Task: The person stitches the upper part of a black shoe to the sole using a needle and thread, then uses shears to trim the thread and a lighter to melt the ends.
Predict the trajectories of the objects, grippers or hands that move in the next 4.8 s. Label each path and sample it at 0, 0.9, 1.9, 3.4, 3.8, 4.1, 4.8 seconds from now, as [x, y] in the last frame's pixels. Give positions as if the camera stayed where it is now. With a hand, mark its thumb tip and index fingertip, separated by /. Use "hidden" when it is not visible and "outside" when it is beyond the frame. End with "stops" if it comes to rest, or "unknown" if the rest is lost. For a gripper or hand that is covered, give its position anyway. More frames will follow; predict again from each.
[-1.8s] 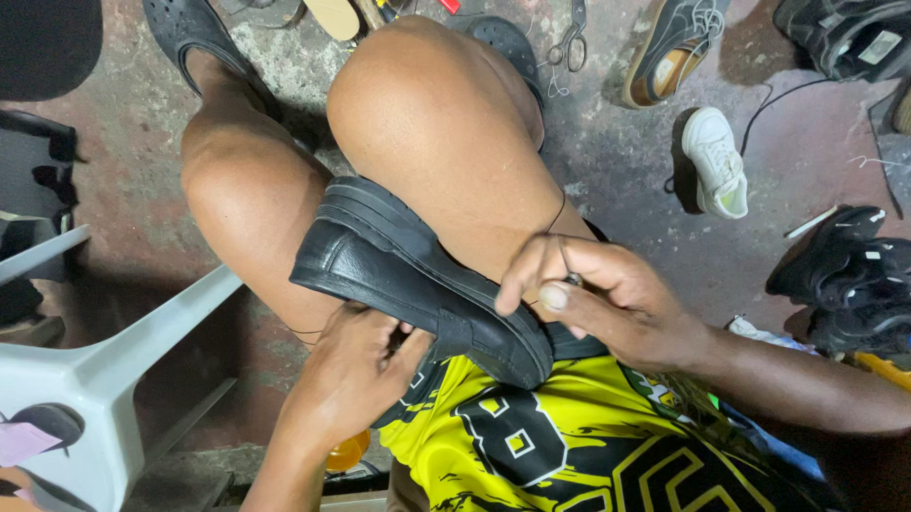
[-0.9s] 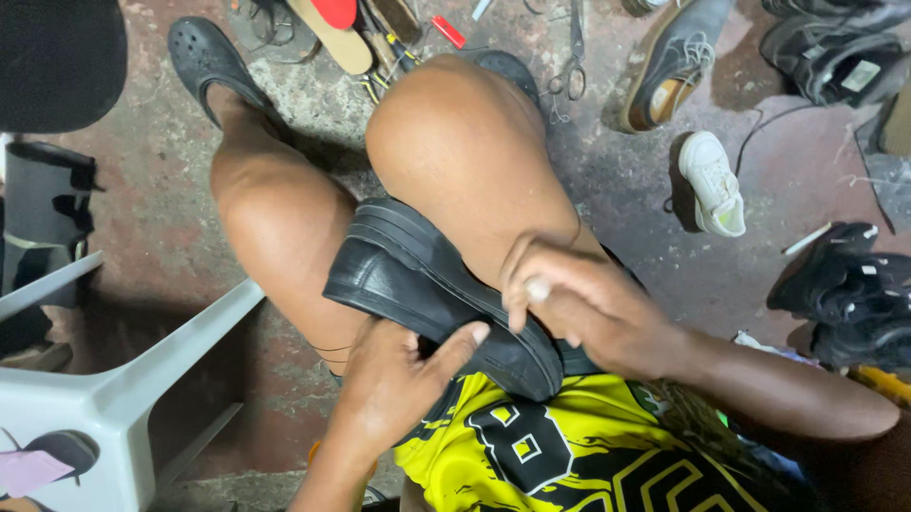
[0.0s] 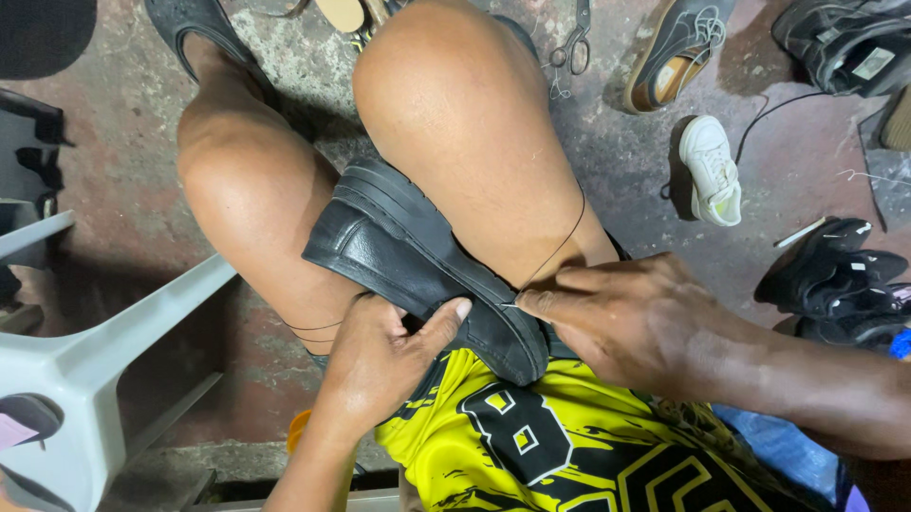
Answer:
wooden-handled stitching awl: [521, 306] [515, 299] hidden [521, 291] [515, 297] [539, 276] [598, 223]
black thread: [569, 235] [569, 235] [569, 235] [585, 205] [585, 206] [591, 208] [550, 253]
left hand: [465, 310]/[454, 313] [467, 314]/[461, 308] [474, 315]/[467, 309] [437, 302]/[424, 305] [447, 318]/[460, 300] [441, 319]/[445, 302] [432, 312]/[434, 293]
right hand: [561, 328]/[528, 296] [553, 303]/[522, 291] [536, 331]/[505, 294] [528, 307]/[535, 288] [525, 313]/[531, 287] [555, 322]/[535, 289] [581, 275]/[621, 214]

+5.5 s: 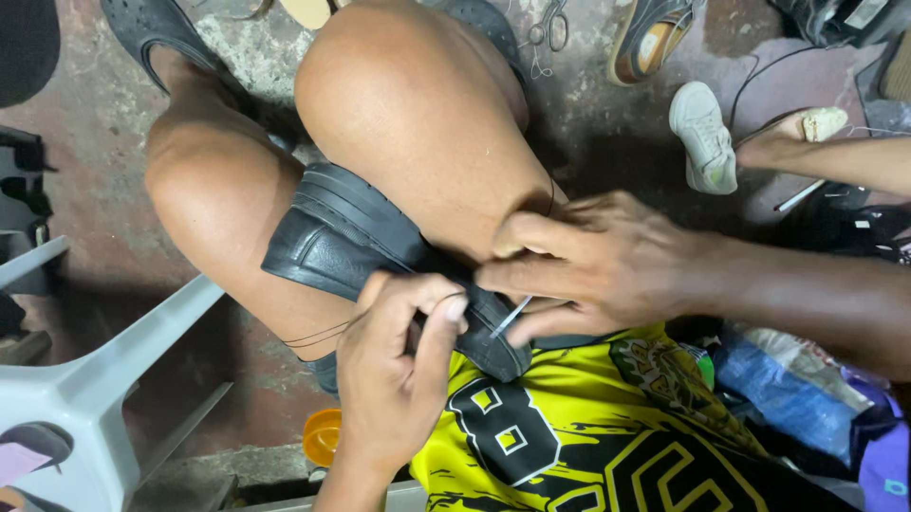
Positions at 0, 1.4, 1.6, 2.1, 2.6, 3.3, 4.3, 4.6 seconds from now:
black leather loafer: [396, 259] [390, 253] [401, 277] [399, 267] [400, 269] [408, 269] [398, 267] [394, 260]
wooden-handled stitching awl: [521, 307] [504, 321] [573, 296] [519, 304] [555, 293] [520, 288] [506, 286] [465, 270]
black thread: [335, 330] [527, 210] [528, 226] [320, 327] [262, 305] [315, 338] [527, 213] [527, 207]
left hand: [455, 304]/[453, 289] [467, 340]/[441, 272] [346, 341]/[335, 319] [151, 338]/[142, 400] [410, 329]/[400, 319] [156, 320]/[168, 367] [401, 329]/[363, 350] [409, 323]/[369, 341]
right hand: [528, 339]/[520, 278] [531, 313]/[495, 270] [551, 342]/[516, 268] [473, 359]/[477, 291] [571, 343]/[513, 248] [523, 328]/[516, 285] [471, 300]/[494, 315] [423, 282]/[451, 291]

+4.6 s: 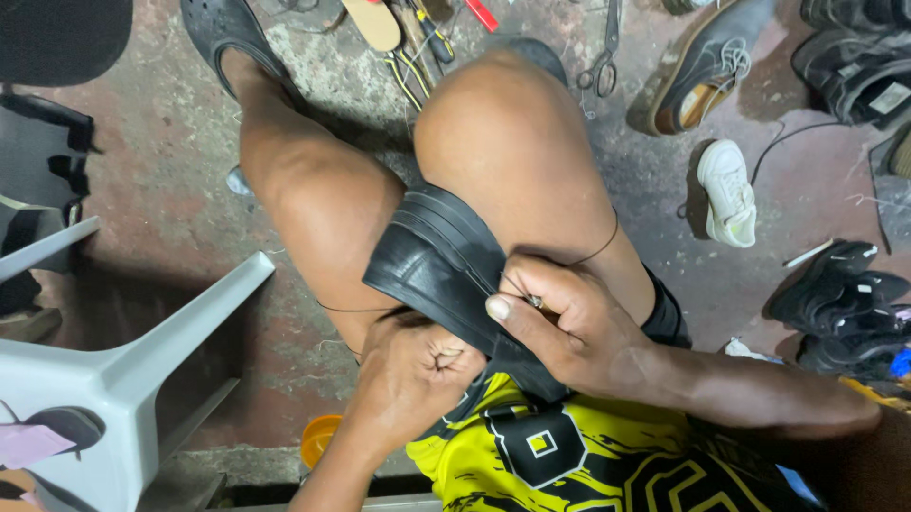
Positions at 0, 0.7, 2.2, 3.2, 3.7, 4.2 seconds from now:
black leather loafer: [463, 284] [472, 301] [460, 287] stops
wooden-handled stitching awl: [532, 300] hidden hidden hidden [587, 309] [587, 309]
black thread: [601, 247] [586, 285] [587, 253] stops
left hand: [471, 346]/[436, 361] [516, 353]/[493, 335] [511, 341]/[488, 349] [511, 341]/[493, 339] [511, 360]/[469, 349] [514, 361]/[475, 339]
right hand: [493, 309]/[519, 320] [643, 271]/[622, 274] [574, 374]/[550, 332] [544, 340]/[542, 320] [577, 396]/[610, 367] [557, 368]/[568, 332]

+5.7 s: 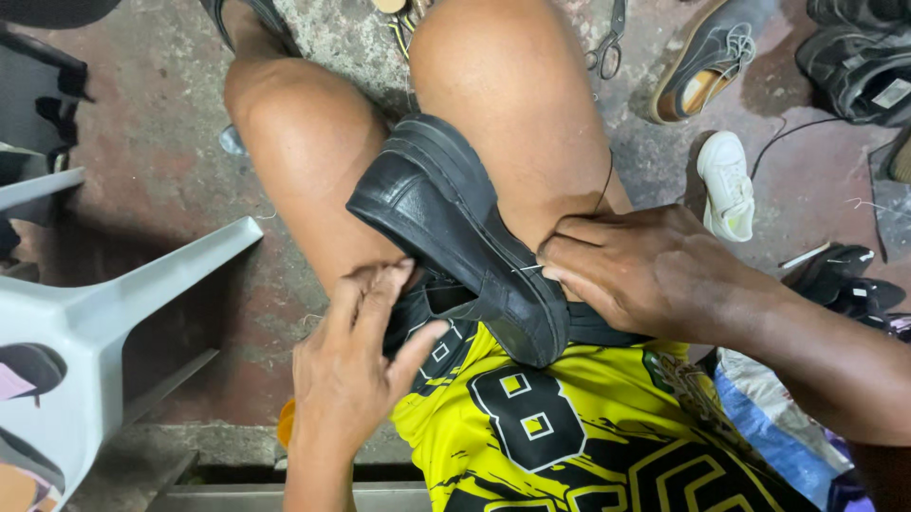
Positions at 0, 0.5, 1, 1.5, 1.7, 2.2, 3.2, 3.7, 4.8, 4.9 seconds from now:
black leather loafer: [460, 242] [470, 247] [470, 246] [462, 248] [457, 250] [455, 246] [464, 222] [456, 235] [456, 228] [461, 238]
wooden-handled stitching awl: [541, 267] [547, 268] [545, 271] [537, 277] [534, 278] hidden hidden [654, 276] [638, 269] [650, 260]
black thread: [608, 178] [620, 178] [381, 343] [610, 189] [603, 190] [601, 188] [584, 256] [593, 290] [589, 284] [597, 284]
left hand: [427, 325]/[390, 277] [414, 331]/[398, 286] [351, 324]/[365, 338] [458, 286]/[450, 284] [457, 301]/[441, 312] [459, 300]/[449, 304] [545, 268]/[543, 253] [526, 323]/[561, 243] [538, 288]/[499, 197] [560, 312]/[532, 208]
right hand: [560, 285]/[555, 263] [566, 283]/[566, 267] [561, 283]/[565, 272] [553, 289]/[556, 270] [551, 292]/[555, 271] [560, 298]/[560, 274] [591, 307]/[592, 257] [616, 303]/[620, 295] [599, 293]/[604, 278] [605, 283]/[611, 273]

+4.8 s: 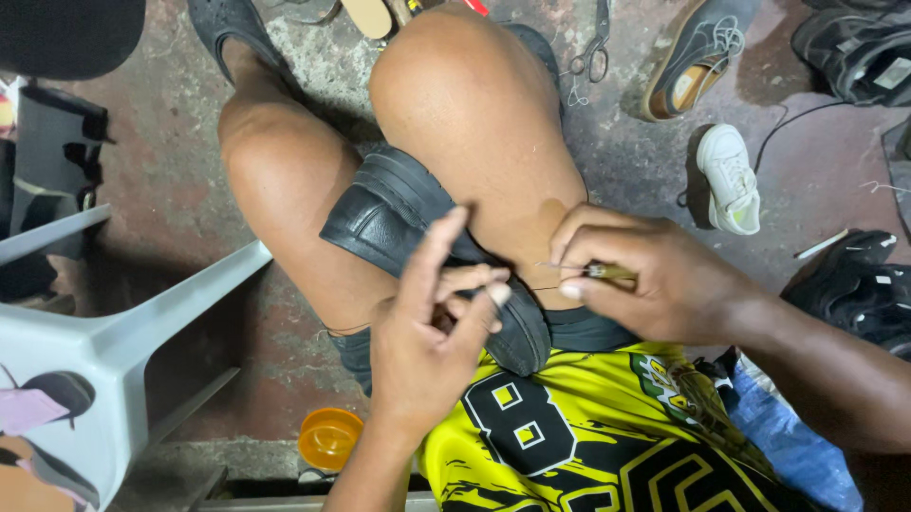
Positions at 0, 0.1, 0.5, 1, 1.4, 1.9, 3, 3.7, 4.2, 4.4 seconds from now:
black leather loafer: [420, 242] [425, 251] [431, 249] [427, 244] [439, 263] [435, 259] [511, 260] [468, 278] [443, 278] [443, 278]
wooden-handled stitching awl: [604, 270] [614, 261] [603, 272] [589, 285] [579, 295] [536, 289] hidden [568, 285] [561, 271] [575, 265]
black thread: [541, 289] [550, 288] [543, 226] [545, 208] [552, 205] [344, 304] [386, 262] [357, 285] [368, 288] [374, 292]
left hand: [503, 295]/[460, 210] [526, 317]/[489, 218] [541, 332]/[465, 203] [533, 321]/[471, 204] [412, 344]/[391, 323] [258, 297]/[236, 341] [507, 291]/[500, 274] [224, 311]/[220, 325] [387, 318]/[356, 297] [345, 312]/[328, 314]
right hand: [565, 296]/[570, 281] [569, 287]/[576, 276] [597, 195]/[600, 191] [567, 297]/[546, 261] [541, 342]/[523, 259] [492, 344]/[490, 261] [519, 304]/[510, 239] [552, 331]/[548, 274] [572, 294]/[570, 276] [570, 287]/[564, 266]

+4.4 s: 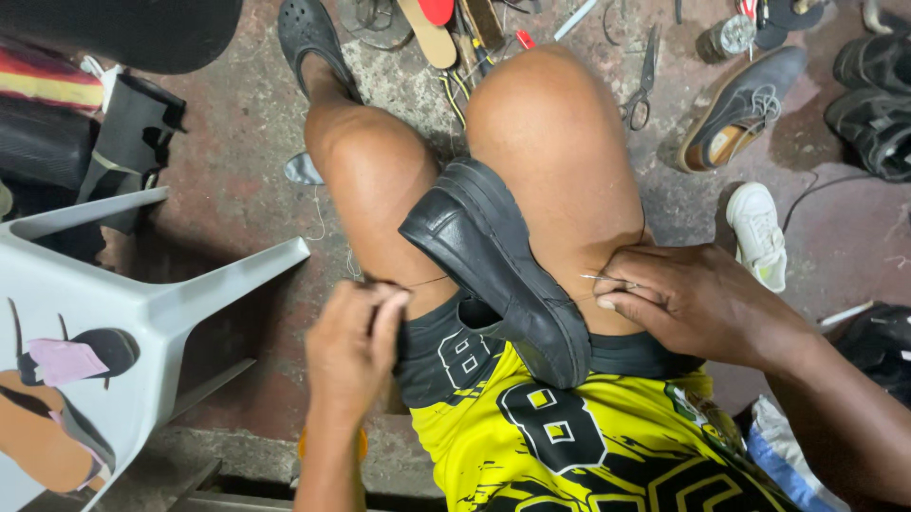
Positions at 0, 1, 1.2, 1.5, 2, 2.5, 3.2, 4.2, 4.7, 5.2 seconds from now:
black leather loafer: [498, 273] [496, 258] [503, 253] [494, 252] [497, 248] [490, 260] [493, 257] [493, 262] [505, 259] [503, 256]
wooden-handled stitching awl: [621, 283] [651, 269] [614, 275] [563, 284] [551, 256] [550, 269] [550, 285] [561, 282] [568, 280] [582, 272]
black thread: [427, 282] [599, 283] [636, 207] [608, 219] [615, 213] [589, 216] [607, 204] [607, 204] [437, 274] [445, 274]
left hand: [400, 296]/[386, 294] [463, 282]/[439, 292] [488, 292]/[475, 279] [495, 294]/[477, 295] [499, 300]/[481, 302] [508, 288]/[501, 293] [510, 285]/[496, 303] [510, 295]/[487, 320] [383, 312]/[381, 279] [380, 308]/[401, 323]
right hand: [614, 303]/[608, 283] [623, 279]/[632, 298] [597, 268]/[601, 292] [528, 294]/[541, 297] [512, 255]/[526, 271] [632, 261]/[601, 239] [588, 324]/[565, 281] [556, 300]/[550, 279] [562, 290]/[575, 278] [566, 282]/[575, 273]

